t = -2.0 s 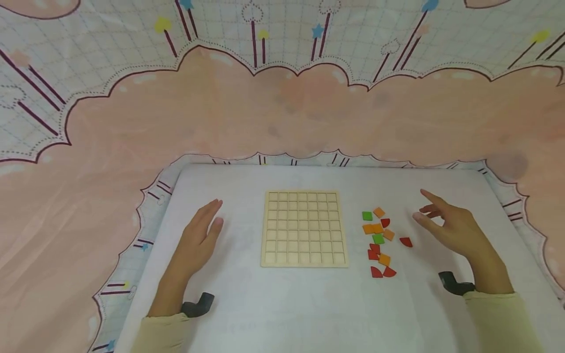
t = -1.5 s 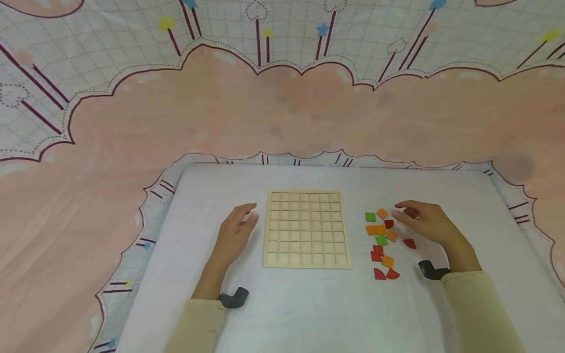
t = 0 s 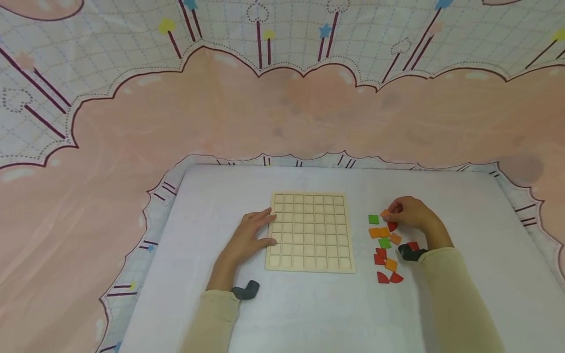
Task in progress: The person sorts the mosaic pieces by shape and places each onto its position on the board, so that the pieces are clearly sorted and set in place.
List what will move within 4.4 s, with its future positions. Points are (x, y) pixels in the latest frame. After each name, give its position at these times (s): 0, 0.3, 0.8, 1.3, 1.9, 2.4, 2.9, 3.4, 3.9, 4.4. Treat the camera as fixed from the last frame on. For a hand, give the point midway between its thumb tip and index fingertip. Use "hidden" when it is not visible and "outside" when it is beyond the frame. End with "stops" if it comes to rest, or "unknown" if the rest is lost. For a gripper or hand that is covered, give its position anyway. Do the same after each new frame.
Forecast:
light orange square tile: (386, 215) (386, 215) (386, 214) (380, 210) (350, 207) (322, 208) (294, 211) (285, 213) (283, 216) (283, 217)
right hand: (380, 216) (379, 217) (379, 217) (372, 212) (343, 205) (317, 207) (290, 210) (281, 211) (279, 214) (279, 215)

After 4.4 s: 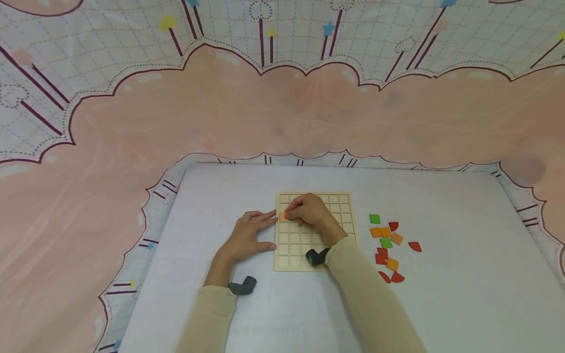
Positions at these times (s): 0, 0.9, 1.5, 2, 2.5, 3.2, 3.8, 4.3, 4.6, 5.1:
green square tile: (374, 219) (374, 219) (374, 219) (374, 219) (374, 219) (374, 219) (375, 218) (371, 216) (364, 214) (344, 211)
right hand: (279, 215) (281, 216) (302, 207) (350, 203) (372, 210) (368, 218) (370, 218) (367, 215) (360, 212) (340, 208)

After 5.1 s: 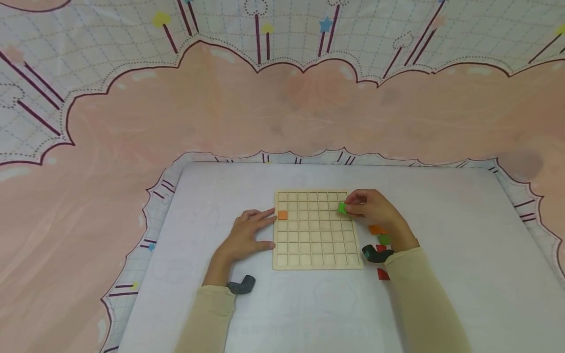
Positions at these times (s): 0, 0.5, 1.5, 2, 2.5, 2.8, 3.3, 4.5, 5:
green square tile: (343, 209) (322, 207) (293, 210) (293, 213) stops
right hand: (339, 206) (319, 205) (289, 207) (289, 210) (288, 212) (288, 213) (288, 213) (297, 209) (339, 199)

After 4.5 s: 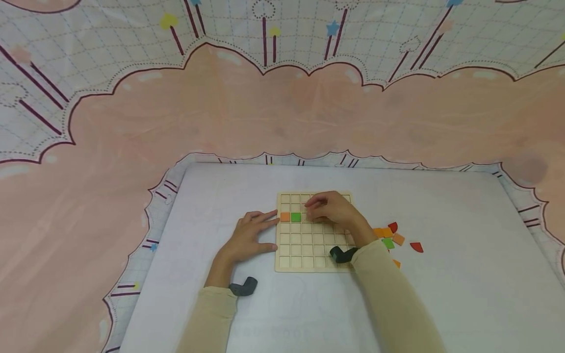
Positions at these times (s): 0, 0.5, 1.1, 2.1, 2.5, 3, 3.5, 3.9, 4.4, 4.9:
orange square tile: (379, 232) (379, 232) (379, 232) (378, 231) (378, 231) (365, 223) (341, 212) (323, 212) (311, 211) (308, 214)
right hand: (300, 210) (343, 202) (373, 220) (370, 230) (371, 230) (361, 220) (335, 210) (318, 210) (306, 208) (302, 211)

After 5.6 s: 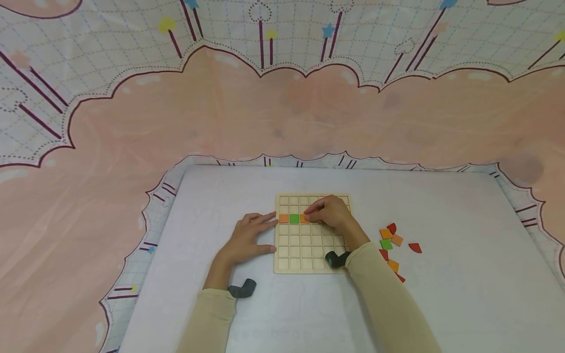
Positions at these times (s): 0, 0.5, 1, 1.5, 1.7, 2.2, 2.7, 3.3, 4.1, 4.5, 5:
orange square tile: (386, 233) (386, 233) (386, 233) (386, 233) (386, 233) (386, 233) (386, 233) (386, 233) (378, 226) (364, 221) (340, 216)
right hand: (299, 216) (300, 217) (302, 218) (323, 214) (344, 216) (377, 227) (379, 234) (380, 232) (371, 225) (358, 218) (335, 213)

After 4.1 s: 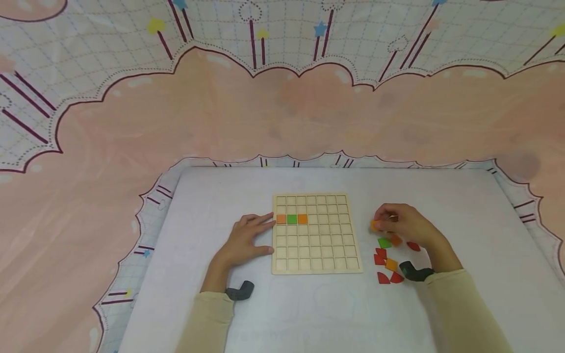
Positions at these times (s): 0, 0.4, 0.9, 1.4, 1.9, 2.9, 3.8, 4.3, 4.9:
orange square tile: (375, 226) (361, 220) (337, 215) (317, 214) (311, 214) (312, 219) stops
right hand: (369, 224) (355, 218) (332, 213) (313, 212) (308, 212) (308, 218) (309, 220) (316, 216) (357, 222)

